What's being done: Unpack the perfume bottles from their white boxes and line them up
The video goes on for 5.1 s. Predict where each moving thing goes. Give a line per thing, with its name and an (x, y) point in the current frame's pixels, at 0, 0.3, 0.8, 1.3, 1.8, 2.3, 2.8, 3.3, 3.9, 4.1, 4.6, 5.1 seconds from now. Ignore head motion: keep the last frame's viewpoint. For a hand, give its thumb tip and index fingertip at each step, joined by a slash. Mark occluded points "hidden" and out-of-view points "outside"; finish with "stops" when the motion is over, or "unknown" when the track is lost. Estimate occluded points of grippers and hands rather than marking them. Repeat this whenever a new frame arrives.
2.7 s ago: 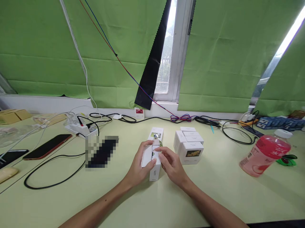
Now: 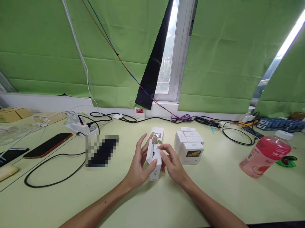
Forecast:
left hand: (157, 158)/(146, 134) (156, 157)/(155, 143) (151, 154)/(159, 146) (151, 149)/(158, 146) (150, 150)/(156, 146) (148, 152)/(155, 147) (151, 152)/(156, 150) (151, 152)/(155, 151) (151, 152)/(156, 150) (151, 152)/(156, 150) (152, 153)/(156, 151) (152, 153)/(156, 153)
right hand: (162, 151)/(158, 150) (161, 152)/(159, 150) (165, 148)/(160, 147) (163, 148)/(161, 150) (163, 149)/(163, 150) (163, 149)/(163, 150) (164, 148)/(164, 151) (164, 149)/(165, 152) stops

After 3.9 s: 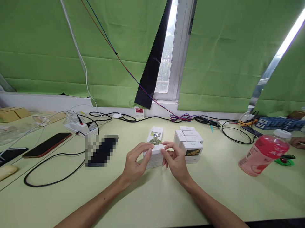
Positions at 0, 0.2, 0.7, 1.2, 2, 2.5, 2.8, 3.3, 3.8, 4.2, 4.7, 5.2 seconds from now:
right hand: (163, 149)/(165, 152) (162, 149)/(165, 152) (162, 149)/(165, 152) (164, 147)/(165, 152) (164, 147)/(165, 151) (164, 147)/(165, 151) (163, 147)/(165, 151) (163, 147)/(166, 148) (163, 148)/(163, 145) (162, 148)/(161, 145) stops

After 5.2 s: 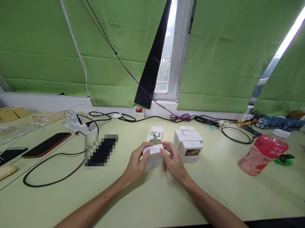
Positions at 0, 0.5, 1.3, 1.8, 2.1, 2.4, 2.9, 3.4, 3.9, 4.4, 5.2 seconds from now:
white perfume box: (153, 156) (154, 156) (155, 157) (159, 158) (162, 156) (169, 145) (171, 144) stops
left hand: (151, 149)/(156, 145) (150, 149)/(156, 145) (157, 166)/(162, 150) (160, 163)/(163, 147) (160, 164)/(162, 144) (161, 162)/(161, 145) (158, 166)/(163, 147) (161, 164)/(165, 147) (150, 150)/(154, 149) (143, 141)/(148, 134) (146, 141)/(152, 136)
right hand: (161, 149)/(160, 146) (162, 148)/(159, 148) (164, 146)/(160, 145) (165, 149)/(162, 141) (168, 151)/(163, 142) (163, 159)/(156, 157) (158, 157)/(155, 159) (161, 156)/(158, 156) (162, 157)/(158, 158) (159, 163)/(151, 148) (156, 156)/(146, 140)

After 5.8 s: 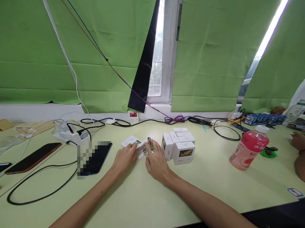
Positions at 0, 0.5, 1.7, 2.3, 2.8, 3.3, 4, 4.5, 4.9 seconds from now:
white perfume box with green picture: (133, 145) (133, 146) (128, 159) (129, 160) (132, 158) (131, 159) (132, 167) (134, 166) (135, 165)
left hand: (136, 148)/(136, 150) (136, 151)/(142, 145) (138, 155)/(135, 162) (141, 156)/(148, 153) (144, 162)/(143, 155) (141, 167)/(143, 154) (143, 171)/(143, 159) (146, 171)/(144, 163) (146, 169)/(144, 162)
right hand: (150, 159)/(146, 143) (151, 158)/(146, 143) (153, 158)/(146, 145) (158, 158)/(146, 145) (158, 158)/(146, 146) (158, 158)/(146, 148) (158, 158)/(148, 140) (157, 159)/(149, 140) (155, 157)/(148, 141)

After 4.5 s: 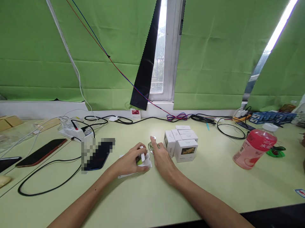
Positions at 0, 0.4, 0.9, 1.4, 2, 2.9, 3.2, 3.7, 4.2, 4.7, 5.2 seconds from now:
round glass perfume bottle: (152, 146) (152, 146) (152, 147) (154, 142) (154, 142) (154, 150) (154, 150) (153, 150) stops
left hand: (148, 167)/(146, 160) (148, 165)/(146, 158) (149, 161)/(145, 155) (147, 158)/(144, 151) (148, 160)/(146, 153) (152, 161)/(148, 154) stops
right hand: (158, 156)/(150, 137) (156, 154)/(150, 138) (156, 155)/(151, 138) (158, 148)/(155, 133) (157, 148)/(161, 132) (157, 148)/(158, 137) (157, 148)/(159, 137) (156, 148)/(160, 138) (155, 149)/(159, 138) (154, 149)/(160, 136) (153, 150)/(156, 138)

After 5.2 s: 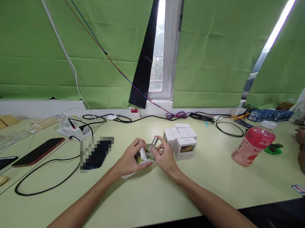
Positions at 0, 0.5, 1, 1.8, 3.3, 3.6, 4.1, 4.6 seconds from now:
right hand: (152, 149)/(155, 137) (151, 150)/(157, 142) (151, 151)/(157, 143) (152, 149)/(158, 140) (152, 148)/(156, 140) (156, 144)/(156, 141) (156, 144)/(156, 143) (155, 145)/(155, 144)

